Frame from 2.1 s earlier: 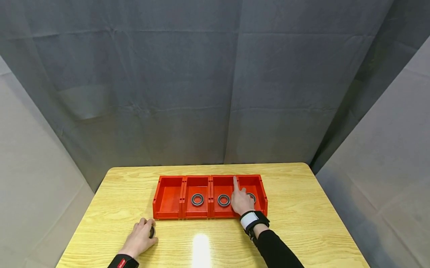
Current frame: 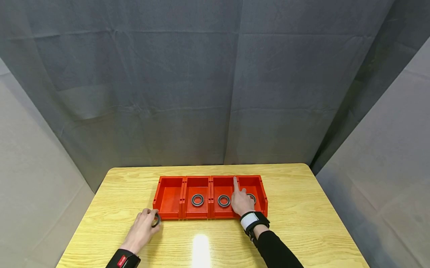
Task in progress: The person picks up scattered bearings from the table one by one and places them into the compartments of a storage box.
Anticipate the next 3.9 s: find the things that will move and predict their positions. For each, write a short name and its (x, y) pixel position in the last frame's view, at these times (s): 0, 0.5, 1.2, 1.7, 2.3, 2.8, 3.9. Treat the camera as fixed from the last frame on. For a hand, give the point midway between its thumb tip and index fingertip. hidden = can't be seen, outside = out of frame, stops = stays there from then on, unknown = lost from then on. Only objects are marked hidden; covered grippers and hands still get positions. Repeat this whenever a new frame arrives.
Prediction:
dark metal ring bearing: (155, 220) (162, 210) (167, 201) (171, 195) hidden hidden (171, 201)
left hand: (162, 217) (168, 207) (173, 199) (176, 193) (177, 201) (178, 197) (172, 199)

